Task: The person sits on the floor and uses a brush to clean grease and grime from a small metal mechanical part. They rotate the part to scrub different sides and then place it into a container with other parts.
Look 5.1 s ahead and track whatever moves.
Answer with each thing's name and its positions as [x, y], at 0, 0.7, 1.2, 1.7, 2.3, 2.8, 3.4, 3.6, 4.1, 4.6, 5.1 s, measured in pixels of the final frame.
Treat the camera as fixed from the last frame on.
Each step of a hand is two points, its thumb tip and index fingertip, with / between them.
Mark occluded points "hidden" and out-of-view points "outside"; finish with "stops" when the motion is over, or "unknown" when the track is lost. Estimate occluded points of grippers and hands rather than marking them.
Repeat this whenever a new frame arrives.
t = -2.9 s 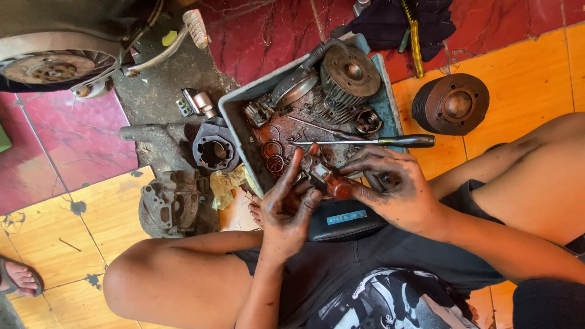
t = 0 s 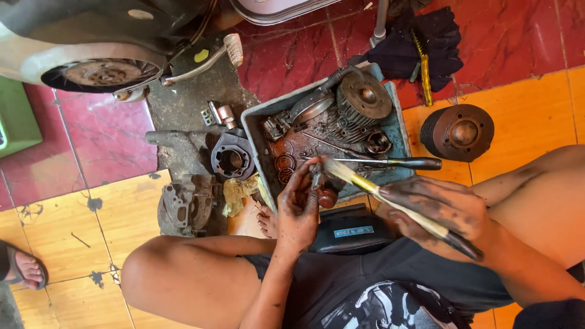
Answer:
small metal carburetor cover with brown float: [320, 185] [328, 195] [328, 199] [332, 197] [321, 200] [315, 194] [317, 192] [315, 189] [305, 188] [316, 187] [321, 183]
paintbrush with black-tipped wooden handle: [399, 207] [445, 197] [439, 214] [402, 202] [412, 193] [434, 203] [418, 227] [415, 239] [400, 227] [410, 212] [420, 209]
left hand: [316, 188]/[317, 159] [325, 205]/[335, 170] [329, 198]/[336, 175] [325, 191]/[336, 170] [324, 202]/[324, 166] [325, 210]/[324, 167] [327, 210]/[324, 169] [325, 202]/[321, 167] [312, 199]/[314, 162] [325, 200]/[318, 172] [326, 189]/[308, 153]
right hand: [394, 216]/[382, 201] [437, 196]/[426, 185] [422, 215]/[411, 205] [400, 216]/[374, 198] [418, 200]/[410, 184] [432, 215]/[428, 204] [402, 240]/[397, 230] [404, 248]/[399, 236] [403, 239]/[394, 231] [410, 216]/[401, 201] [409, 214]/[401, 201]

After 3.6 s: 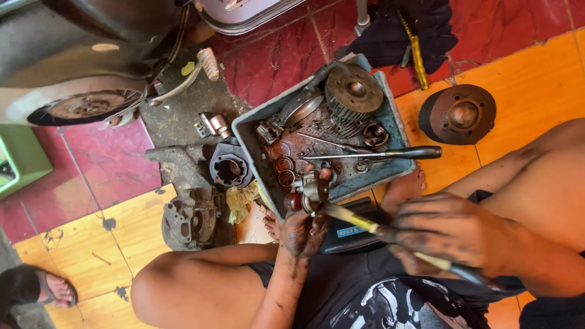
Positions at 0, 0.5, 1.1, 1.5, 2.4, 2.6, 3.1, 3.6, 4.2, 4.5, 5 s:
small metal carburetor cover with brown float: [308, 193] [295, 194] [306, 193] [311, 188] [317, 196] [317, 196] [316, 196] [319, 194] [320, 185] [327, 201] [339, 211]
paintbrush with black-tipped wooden handle: [405, 244] [391, 230] [402, 213] [410, 211] [413, 192] [405, 198] [389, 200] [405, 190] [401, 145] [351, 164] [364, 167]
left hand: [319, 206]/[312, 170] [303, 206]/[303, 167] [316, 205]/[307, 177] [316, 194]/[295, 158] [321, 193]/[327, 170] [323, 192]/[328, 168] [328, 193]/[331, 166] [339, 198]/[329, 169] [335, 202]/[326, 175] [344, 213]/[322, 173] [339, 222]/[318, 194]
right hand: [394, 254]/[388, 241] [395, 242]/[386, 234] [403, 217]/[393, 201] [399, 216]/[390, 204] [418, 201]/[395, 190] [404, 210]/[386, 191] [391, 219]/[371, 197] [423, 193]/[403, 171] [400, 170]/[389, 160] [346, 203]/[339, 172] [346, 212]/[348, 187]

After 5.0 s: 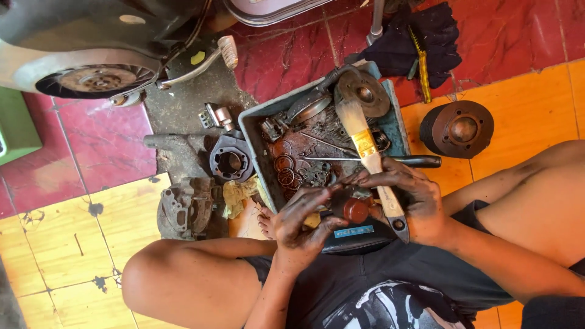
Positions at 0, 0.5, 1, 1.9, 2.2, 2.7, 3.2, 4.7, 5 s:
small metal carburetor cover with brown float: [347, 207] [351, 209] [351, 214] [350, 192] [346, 191] [340, 194] [331, 193] [274, 176] [284, 175]
paintbrush with black-tipped wooden handle: [373, 166] [385, 167] [386, 176] [377, 178] [370, 182] [368, 187] [367, 173] [356, 148] [368, 139]
left hand: [348, 217]/[330, 188] [338, 221]/[335, 205] [333, 216]/[332, 204] [352, 225]/[327, 197] [354, 221]/[326, 196] [335, 206]/[323, 191] [313, 187]/[314, 182] [260, 167]/[268, 168] [269, 166]/[275, 167]
right hand: [352, 210]/[356, 185] [370, 216]/[374, 188] [376, 223]/[375, 197] [372, 198]/[365, 177] [366, 195]/[353, 176] [360, 191]/[349, 182] [354, 210]/[353, 178] [359, 155]/[357, 144] [373, 137]/[380, 131]

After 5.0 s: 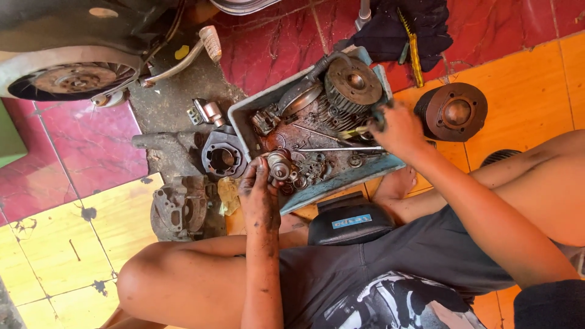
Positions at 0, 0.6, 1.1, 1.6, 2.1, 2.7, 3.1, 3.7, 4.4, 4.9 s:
small metal carburetor cover with brown float: [278, 169] [316, 163] [339, 153] [340, 161] [345, 159] [360, 144] [368, 147] [360, 145] [364, 164] [349, 159]
grey metal carburetor body: [313, 168] hidden hidden hidden hidden [319, 165] [316, 164] [316, 155] [305, 164] [300, 161]
left hand: [262, 161]/[268, 162] [300, 159]/[304, 160] [319, 157]/[318, 156] [330, 161]/[328, 159] [331, 155]/[328, 154] [330, 184]/[305, 153] [325, 183]/[312, 150] [327, 171]/[313, 146] [329, 176]/[295, 154] [330, 174]/[297, 161]
right hand: [367, 126]/[374, 119] [327, 190]/[323, 152] [337, 165]/[332, 146] [333, 177]/[328, 158] [334, 169]/[334, 153] [362, 150]/[360, 134] [357, 154]/[354, 144] [359, 153]/[355, 137] [359, 175]/[360, 152] [339, 156]/[347, 149]

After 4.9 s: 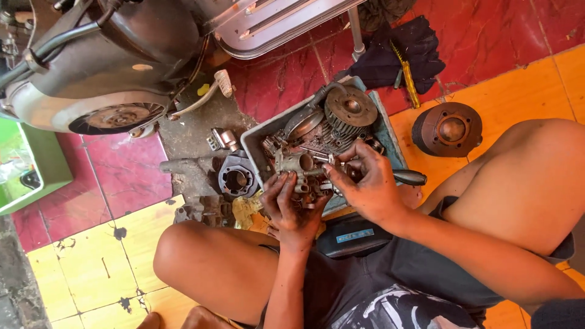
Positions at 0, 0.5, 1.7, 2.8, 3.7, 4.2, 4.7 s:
small metal carburetor cover with brown float: [340, 172] [322, 184] [307, 259] [310, 254] [319, 241] [316, 250] [317, 254]
grey metal carburetor body: [297, 175] [298, 177] [302, 228] [309, 224] [316, 211] [315, 220] [319, 222]
left hand: [326, 187]/[293, 175] [318, 186]/[283, 175] [306, 260]/[292, 206] [316, 260]/[302, 199] [316, 253]/[305, 191] [317, 261]/[305, 198] [316, 259]/[305, 199]
right hand: [331, 170]/[339, 163] [329, 198]/[323, 175] [349, 258]/[333, 200] [346, 248]/[333, 234] [365, 244]/[365, 202] [355, 244]/[340, 230] [352, 242]/[341, 228]

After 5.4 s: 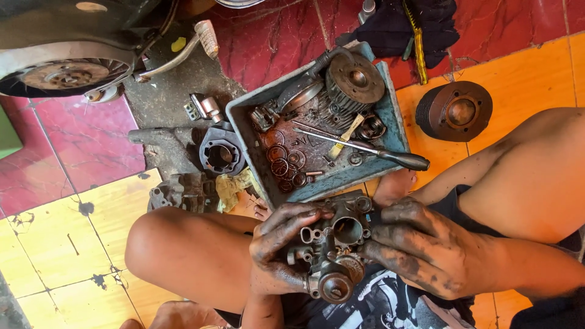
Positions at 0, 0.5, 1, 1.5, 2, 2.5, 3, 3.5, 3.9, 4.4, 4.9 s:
small metal carburetor cover with brown float: [337, 281] [340, 290] [341, 287] [343, 253] [328, 201] [342, 218] [344, 233] [339, 260] [357, 314] [356, 314] [349, 274]
grey metal carburetor body: [336, 239] [339, 246] [343, 244] [336, 218] [308, 192] [321, 195] [324, 203] [322, 223] [333, 262] [331, 261] [328, 235]
left hand: [330, 281]/[318, 214] [324, 289]/[320, 225] [324, 284]/[323, 222] [341, 267]/[314, 197] [335, 233]/[289, 166] [321, 247]/[296, 181] [332, 250]/[294, 189] [334, 274]/[281, 204] [334, 295]/[279, 271] [335, 304]/[283, 270] [338, 288]/[288, 229]
right hand: [385, 267]/[367, 248] [405, 270]/[382, 253] [397, 273]/[379, 253] [374, 239]/[368, 225] [337, 231]/[321, 161] [348, 242]/[361, 175] [348, 259]/[362, 194] [364, 268]/[361, 219] [391, 299]/[376, 260] [391, 288]/[375, 269] [379, 263]/[362, 232]

